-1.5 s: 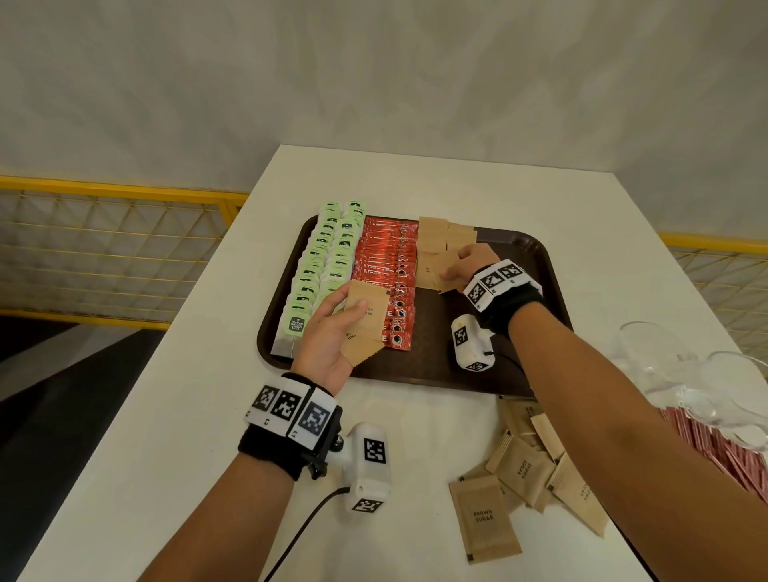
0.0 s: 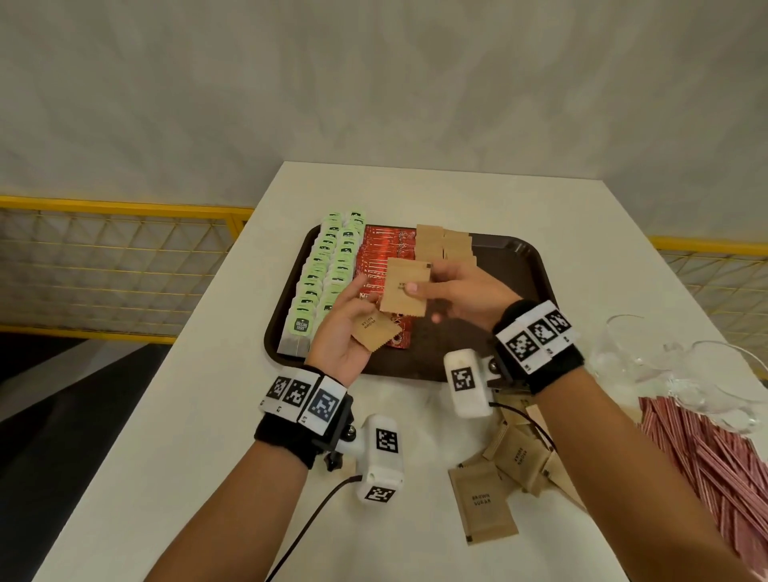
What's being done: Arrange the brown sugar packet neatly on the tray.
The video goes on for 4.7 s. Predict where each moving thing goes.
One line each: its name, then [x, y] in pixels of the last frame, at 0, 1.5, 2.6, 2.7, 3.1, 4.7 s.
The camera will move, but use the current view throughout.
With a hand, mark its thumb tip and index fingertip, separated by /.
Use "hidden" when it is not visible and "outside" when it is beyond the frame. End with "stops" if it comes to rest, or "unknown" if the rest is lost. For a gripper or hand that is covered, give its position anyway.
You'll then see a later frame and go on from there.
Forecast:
brown sugar packet: [406, 287] [420, 295] [475, 299] [470, 300] hidden [454, 265]
brown sugar packet: [376, 330] [382, 285] [436, 308] [435, 308] [432, 302] [427, 281]
left hand: [377, 302]/[372, 270] [398, 298]/[390, 276] [418, 311]/[415, 293] [423, 322]/[422, 306] [435, 377]/[422, 348] [433, 386]/[435, 358]
right hand: [406, 289]/[396, 282] [406, 306]/[401, 286] [461, 309]/[456, 294] [454, 305]/[454, 295] [435, 313]/[452, 310] [434, 281]/[444, 269]

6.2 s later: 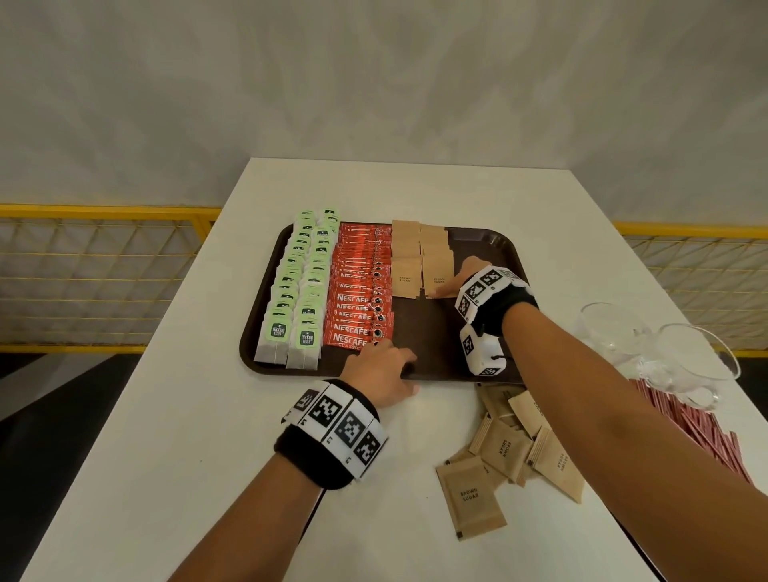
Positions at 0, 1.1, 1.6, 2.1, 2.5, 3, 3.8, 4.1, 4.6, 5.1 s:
bunch of brown sugar packets: [502, 458] [502, 458] [502, 458] [507, 454] [496, 463] [489, 467] [455, 460] [446, 427] [408, 394] [395, 350]
left hand: [419, 385]/[416, 355] [418, 384]/[413, 354] [431, 374]/[430, 345] [478, 527]/[475, 436] [464, 503]/[455, 430] [478, 524]/[473, 412] [468, 499]/[461, 452] [456, 456]/[450, 419] [432, 383]/[422, 345] [423, 339]/[409, 295]
right hand: [437, 295]/[460, 284] [438, 263]/[456, 258] [452, 240]/[469, 221] [539, 432]/[522, 396] [531, 455]/[511, 397] [499, 471]/[504, 433] [469, 479]/[468, 435] [448, 444]/[458, 423] [432, 351]/[423, 320] [421, 275]/[366, 320]

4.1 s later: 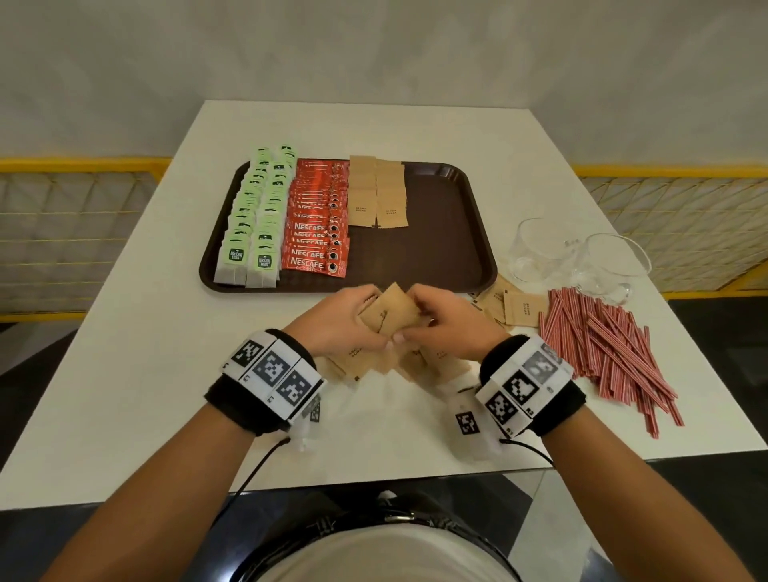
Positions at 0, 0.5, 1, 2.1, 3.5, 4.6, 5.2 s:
bunch of brown sugar packets: [386, 319] [352, 291] [329, 236] [327, 240] [322, 236] [333, 283] [299, 242]
left hand: [396, 345]/[393, 317] [374, 283]/[364, 250] [353, 227]/[336, 182] [374, 248]/[354, 193] [315, 215]/[332, 200] [347, 277]/[365, 245] [312, 234]/[323, 215]
right hand: [391, 336]/[400, 320] [372, 252]/[366, 229] [351, 171]/[304, 217] [302, 195]/[295, 218] [301, 200]/[320, 200] [277, 235]/[296, 254] [321, 260]/[308, 205]

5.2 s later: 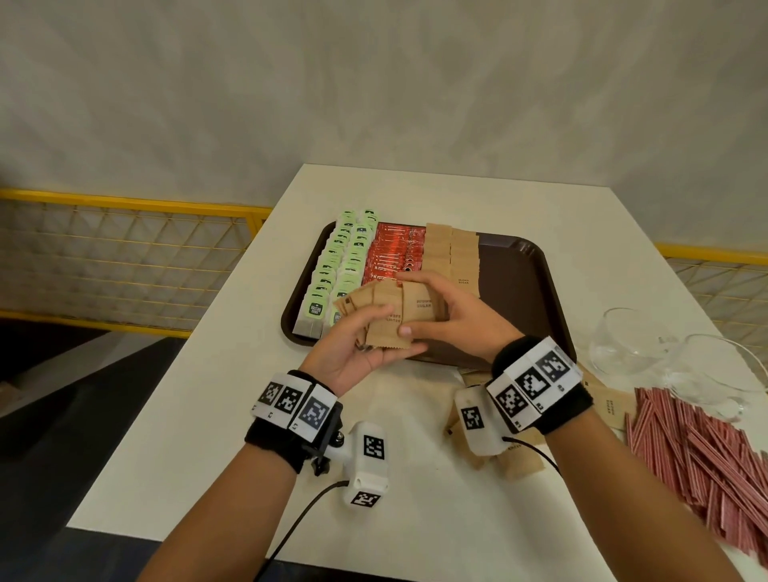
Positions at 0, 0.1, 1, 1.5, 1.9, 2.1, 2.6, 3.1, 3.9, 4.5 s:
bunch of brown sugar packets: [382, 312] [374, 310] [371, 304] [366, 296] [369, 308] [375, 312] [368, 315] [365, 315] [366, 314] [387, 301]
brown sugar packet: [419, 302] [423, 298] [446, 294] [455, 292] [438, 289] [444, 293] [467, 270] [459, 274] [464, 281] [462, 287]
brown sugar packet: hidden [387, 311] [406, 311] [388, 281] [404, 290] [411, 291] [447, 279] [434, 278] stops
left hand: [397, 307]/[407, 289] [394, 308]/[401, 286] [400, 303]/[398, 285] [382, 290]/[371, 276] [400, 292]/[398, 281] [406, 295]/[404, 282] [394, 301]/[396, 300] [393, 301]/[393, 300] [388, 299]/[392, 299] [404, 304]/[403, 283]
right hand: [400, 331]/[394, 278] [404, 325]/[401, 266] [414, 311]/[413, 286] [436, 280]/[426, 264] [419, 287]/[420, 263] [423, 291]/[417, 269] [455, 280]/[462, 273] [441, 281]/[458, 273] [459, 289]/[473, 286] [424, 254]/[437, 262]

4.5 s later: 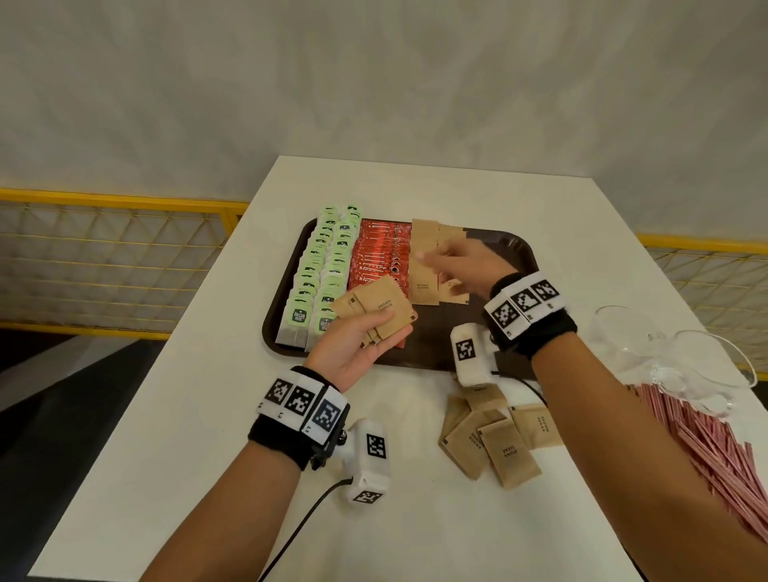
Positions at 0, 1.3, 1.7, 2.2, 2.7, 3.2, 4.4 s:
bunch of brown sugar packets: [376, 307] [365, 302] [363, 301] [365, 309] [353, 313] [349, 314] [384, 306]
brown sugar packet: hidden [434, 295] [432, 292] [436, 299] [447, 286] [453, 284] [456, 304]
brown sugar packet: hidden [399, 297] [403, 308] [402, 296] [423, 288] [423, 292] hidden
left hand: [395, 311]/[392, 288] [397, 303]/[391, 281] [397, 300]/[394, 289] [400, 305]/[401, 292] [384, 303]/[383, 301] [378, 304]/[375, 301] [404, 307]/[401, 289]
right hand: [413, 255]/[426, 263] [429, 299]/[417, 284] [427, 298]/[415, 288] [425, 304]/[431, 283] [442, 297]/[450, 280] [451, 290]/[456, 279] [411, 277]/[415, 284]

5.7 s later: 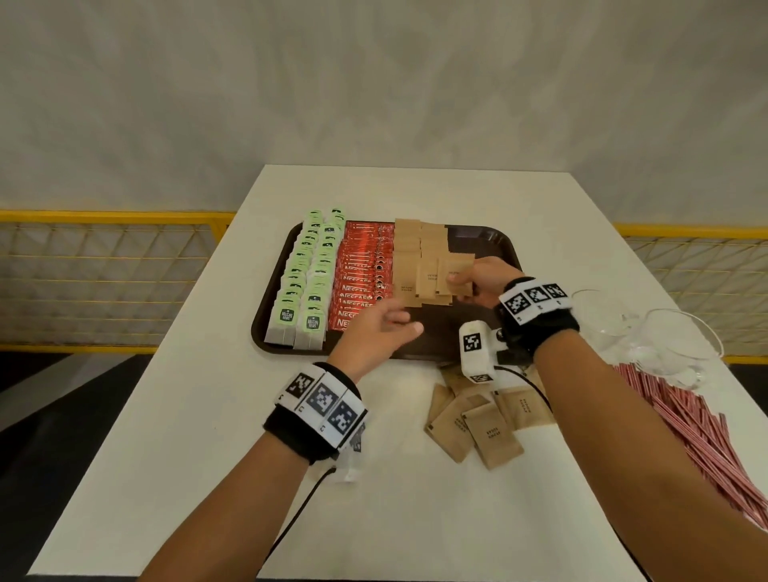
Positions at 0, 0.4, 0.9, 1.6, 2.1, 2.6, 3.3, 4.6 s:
brown sugar packet: [455, 274] [433, 286] [450, 283] [438, 295] stops
brown sugar packet: [428, 278] [409, 294] stops
bunch of brown sugar packets: [480, 419] [480, 419] [480, 419] [480, 419] [494, 412] [489, 423] [467, 426] [439, 386]
left hand: [421, 322]/[408, 297] [414, 364]/[426, 346] [415, 355]/[428, 344] [418, 356]/[428, 346] [477, 408]/[462, 371] [473, 449]/[477, 398] [450, 456]/[431, 371] [438, 420]/[425, 381]
right hand: [446, 282]/[442, 274] [423, 299]/[426, 292] [454, 287]/[453, 283] [437, 307]/[452, 302] [523, 319]/[520, 315] [529, 394]/[523, 393] [496, 452]/[487, 389] [439, 421]/[446, 382]

